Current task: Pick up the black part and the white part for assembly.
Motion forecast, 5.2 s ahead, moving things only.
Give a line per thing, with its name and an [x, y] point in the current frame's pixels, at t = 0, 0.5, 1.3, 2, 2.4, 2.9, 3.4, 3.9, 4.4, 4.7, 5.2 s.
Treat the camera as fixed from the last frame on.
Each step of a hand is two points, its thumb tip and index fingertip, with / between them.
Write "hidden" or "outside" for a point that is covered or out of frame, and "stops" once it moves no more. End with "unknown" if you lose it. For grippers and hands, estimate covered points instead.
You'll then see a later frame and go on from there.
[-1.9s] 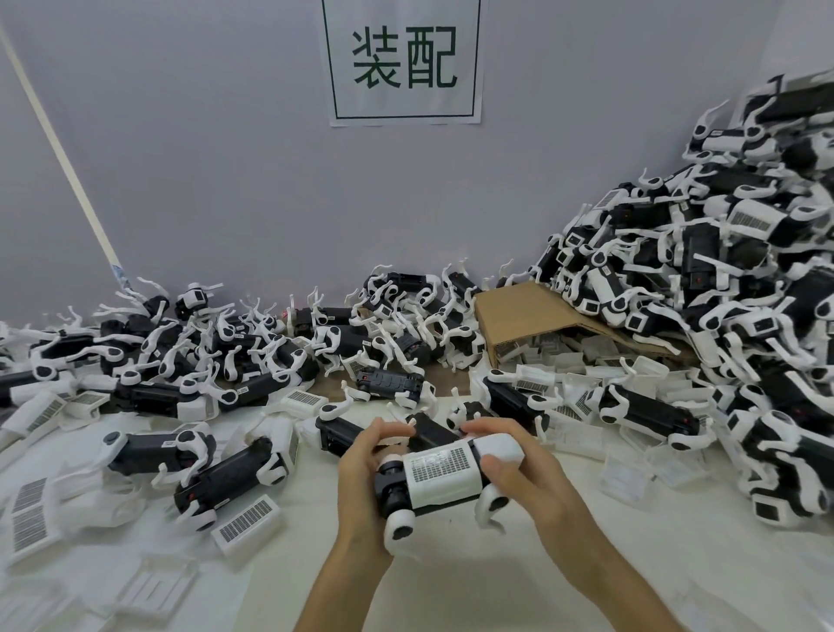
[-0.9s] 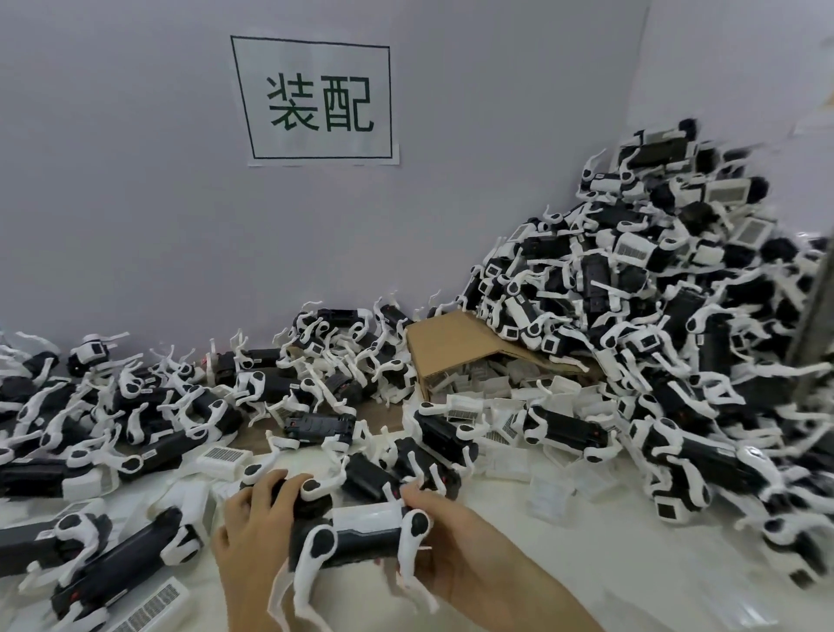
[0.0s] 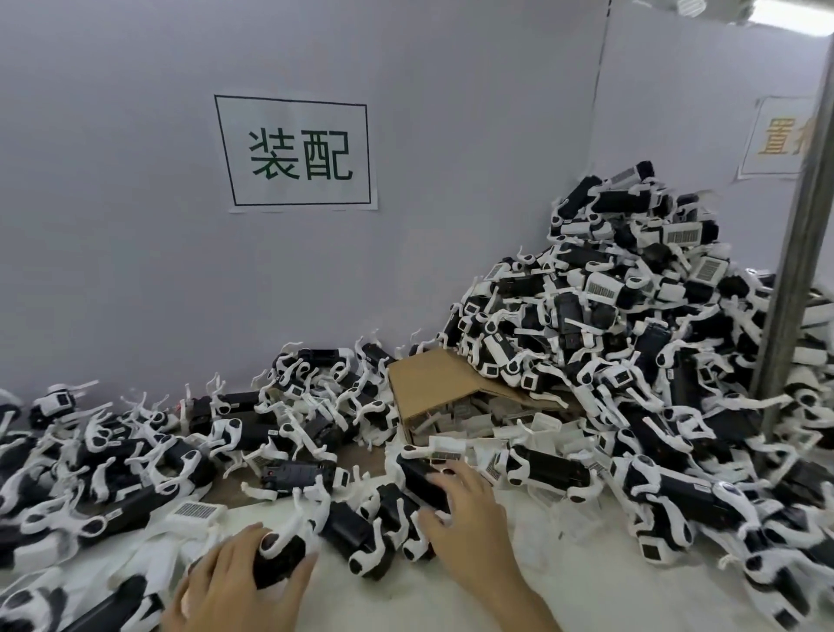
black and white toy robot dog: [276, 554] [278, 601] [266, 610] [272, 587] [279, 600] [252, 621] [241, 629] outside outside outside outside
white vented plastic cover: hidden hidden [469, 526] [424, 477] [398, 498] [360, 524] [332, 544] [340, 562] [331, 555] [339, 555] [342, 551]
left hand: [320, 558]/[285, 557] [308, 510]/[291, 533] [281, 517]/[325, 511] [302, 541]/[322, 500] [328, 531]/[332, 495] [326, 531]/[332, 507] [317, 528]/[336, 512] [335, 524]/[340, 521] [315, 527]/[333, 495] [324, 523]/[340, 493] [327, 521]/[343, 491]
right hand: [420, 500]/[422, 470] [439, 488]/[449, 450] [451, 541]/[452, 519] [430, 473]/[435, 454] [399, 511]/[416, 456] [370, 550]/[356, 511] [363, 556]/[351, 555] [369, 561]/[344, 557] [332, 572]/[332, 533] [334, 557]/[332, 556] [338, 557]/[338, 553]

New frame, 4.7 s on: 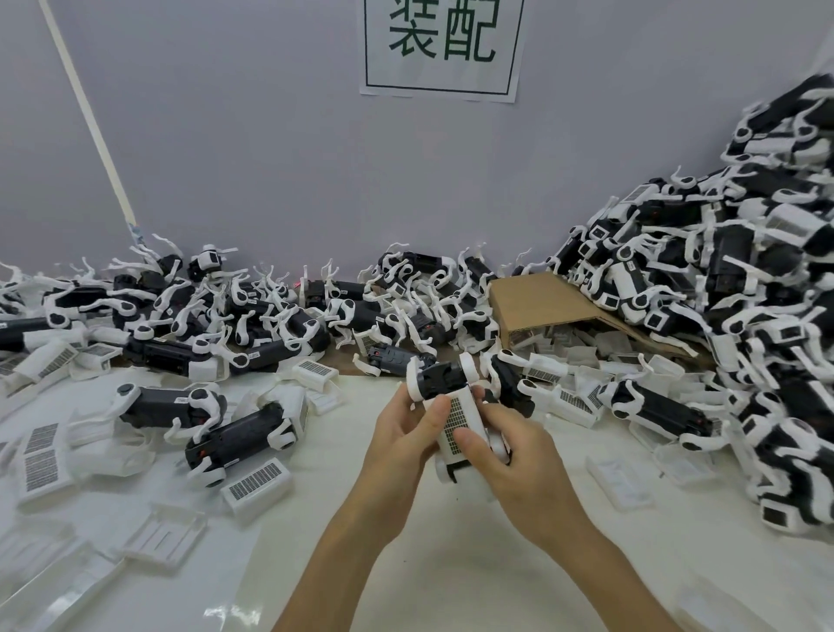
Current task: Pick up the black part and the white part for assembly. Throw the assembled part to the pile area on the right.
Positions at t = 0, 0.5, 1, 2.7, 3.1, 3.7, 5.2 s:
black and white toy robot dog: [456, 420] [460, 420] [421, 435] hidden hidden [475, 459] hidden
white vented plastic cover: [456, 424] [460, 420] [398, 439] hidden hidden hidden hidden
black and white toy robot dog: [423, 413] [423, 413] [423, 413] [423, 413] [423, 413] [423, 413] [453, 420]
left hand: [448, 392]/[457, 374] [453, 391]/[462, 373] [412, 390]/[449, 402] unknown
right hand: [457, 422]/[447, 424] [460, 423]/[454, 422] [455, 439]/[431, 410] unknown

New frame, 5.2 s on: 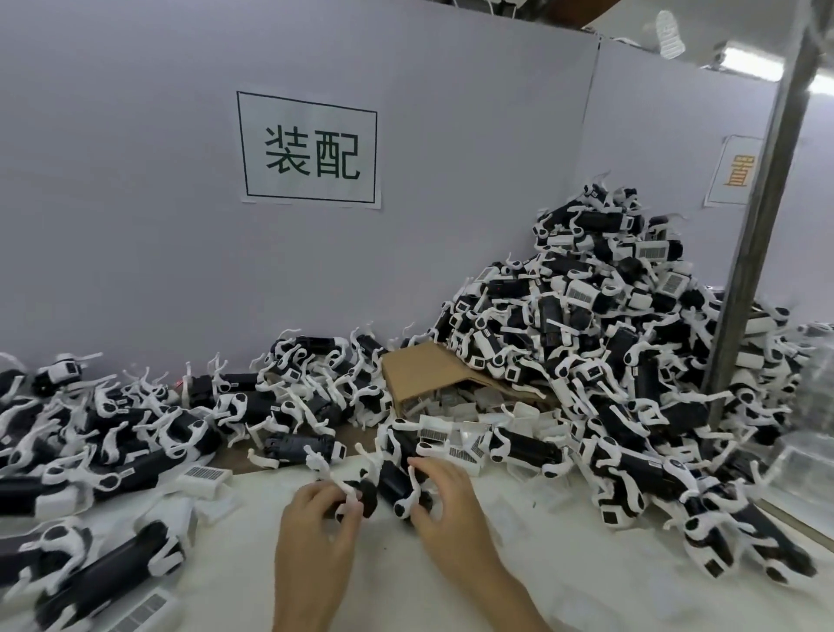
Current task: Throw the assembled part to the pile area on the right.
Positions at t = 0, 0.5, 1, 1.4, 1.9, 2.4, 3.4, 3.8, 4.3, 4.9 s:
black and white toy robot dog: [352, 498] [348, 473] [373, 502] [405, 501] [383, 488] [390, 485] [403, 499] [420, 516] [403, 512] [392, 514]
white vented plastic cover: hidden hidden hidden hidden hidden [466, 475] [429, 504] [431, 512] [410, 510] [393, 515]
left hand: [357, 502]/[361, 504] [302, 470]/[326, 464] [338, 485]/[367, 494] [404, 506]/[416, 511] [397, 510]/[385, 484] [398, 507]/[398, 479] [411, 528]/[404, 490] [415, 540]/[416, 510] [419, 521]/[419, 495] [415, 530]/[412, 503]
right hand: [413, 500]/[401, 456] [392, 509]/[398, 452] [400, 479]/[398, 446] [422, 469]/[413, 440] [466, 497]/[469, 460] [472, 458]/[461, 444] [425, 458]/[392, 462] [426, 461]/[387, 486] [399, 476]/[384, 462] [382, 489]/[371, 481]

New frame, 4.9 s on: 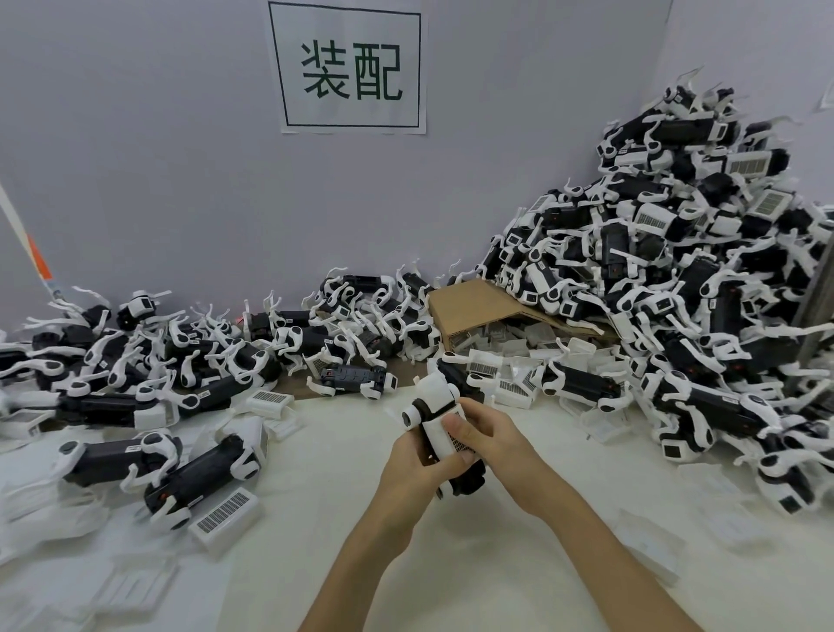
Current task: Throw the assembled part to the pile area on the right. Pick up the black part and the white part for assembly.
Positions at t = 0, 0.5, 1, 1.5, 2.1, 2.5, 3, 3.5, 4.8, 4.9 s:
black and white toy robot dog: [447, 435] [444, 433] [446, 442] [441, 443] [444, 442] [457, 468] [452, 483] outside hidden hidden
white vented plastic cover: [450, 435] [447, 435] [446, 442] [439, 441] [442, 435] [457, 462] [452, 475] hidden hidden hidden
black and white toy robot dog: [437, 408] [437, 408] [437, 408] [437, 408] [437, 408] [437, 408] [437, 408] [437, 408] [447, 427] [443, 436]
left hand: [472, 449]/[468, 426] [471, 452]/[468, 426] [473, 452]/[468, 430] [466, 452]/[462, 428] [464, 433]/[467, 421] [472, 425]/[479, 471] [354, 406]/[391, 431] [371, 405]/[404, 436] [409, 438]/[411, 438] [421, 442]/[437, 442]
right hand: [439, 410]/[426, 403] [440, 410]/[426, 401] [442, 412]/[424, 400] [440, 413]/[422, 407] [450, 402]/[438, 400] [463, 410]/[437, 403] [456, 424]/[443, 431] [554, 63]/[554, 65] [470, 433]/[460, 426] [466, 425]/[461, 428]

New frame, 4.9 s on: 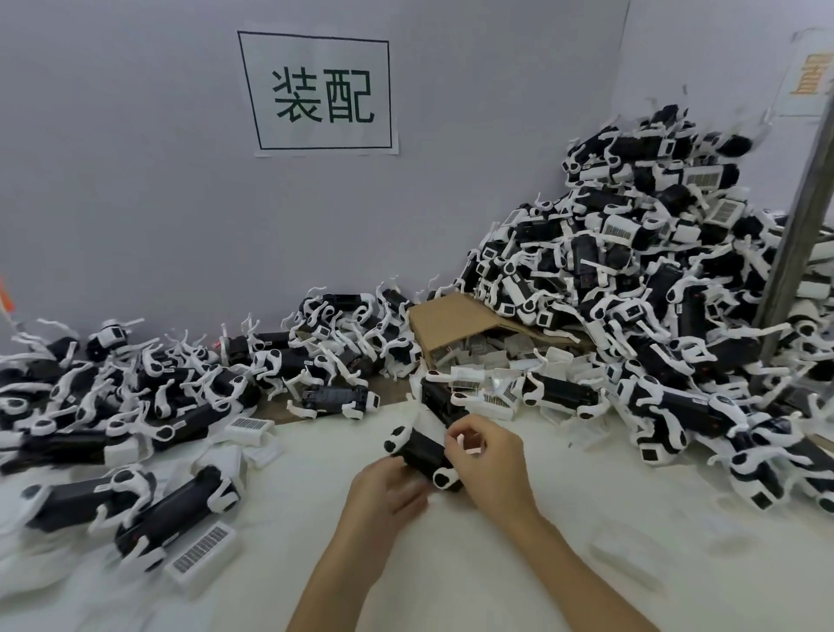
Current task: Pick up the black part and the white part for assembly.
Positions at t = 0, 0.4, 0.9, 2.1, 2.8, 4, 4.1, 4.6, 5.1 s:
black and white toy robot dog: [425, 455] [403, 448] [390, 458] [395, 458] [416, 462] [428, 463] [430, 463] [431, 457] [418, 456]
white vented plastic cover: hidden hidden hidden [466, 433] [447, 456] [445, 446] [445, 446] [434, 450] [417, 447]
left hand: [405, 461]/[420, 461] [412, 432]/[426, 444] [375, 418]/[403, 437] [379, 423]/[407, 437] [425, 434]/[437, 442] [424, 433]/[441, 436] [430, 432]/[445, 434] [447, 437]/[450, 433] [439, 441]/[433, 427]
right hand: [449, 441]/[444, 445] [461, 411]/[456, 415] [526, 448]/[530, 426] [449, 435]/[452, 405] [422, 449]/[432, 428] [445, 425]/[431, 416] [445, 427]/[431, 410] [435, 440]/[432, 406] [427, 440]/[415, 427]

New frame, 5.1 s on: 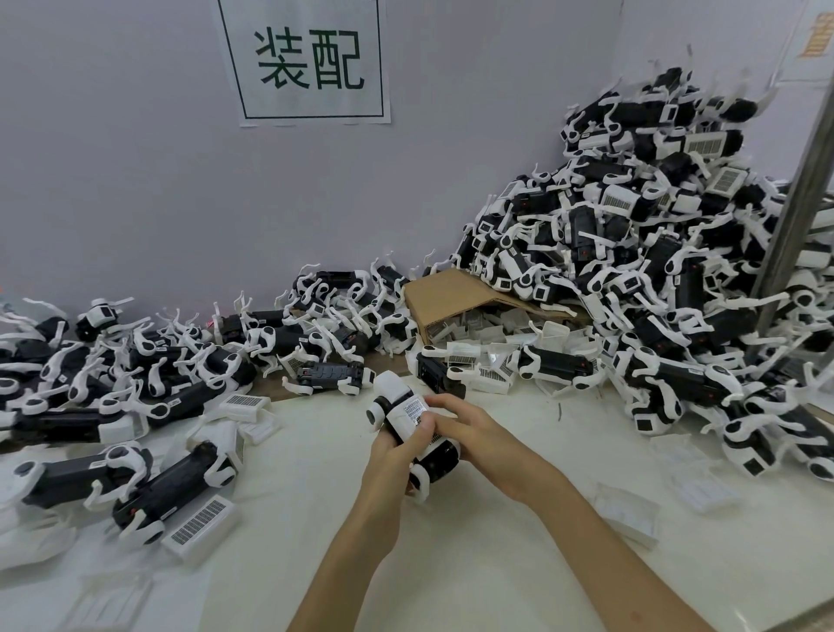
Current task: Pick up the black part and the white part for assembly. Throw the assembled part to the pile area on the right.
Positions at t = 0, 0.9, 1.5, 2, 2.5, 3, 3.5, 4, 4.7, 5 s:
black and white toy robot dog: [413, 427] [412, 427] [401, 423] [402, 424] [393, 426] [397, 399] [407, 399] [550, 154] [521, 213] [521, 213]
white vented plastic cover: [412, 420] [411, 420] [404, 417] [407, 424] [398, 424] [398, 394] [413, 381] [555, 139] [523, 213] [523, 213]
black and white toy robot dog: [438, 375] [438, 375] [438, 375] [438, 375] [438, 375] [438, 375] [438, 375] [438, 375] [436, 371] [419, 362]
left hand: [434, 413]/[428, 400] [423, 409]/[427, 398] [414, 406]/[423, 404] [412, 402]/[426, 399] [397, 395]/[413, 406] [380, 399]/[408, 403] [375, 421]/[394, 414] [366, 430]/[393, 423] [376, 431]/[400, 425] [389, 406]/[409, 411]
right hand: [422, 413]/[410, 401] [418, 408]/[410, 396] [401, 425]/[401, 400] [399, 439]/[403, 404] [397, 431]/[393, 407] [405, 441]/[409, 390] [425, 397]/[413, 415] [527, 192]/[566, 155] [440, 395]/[455, 375] [432, 368]/[438, 369]

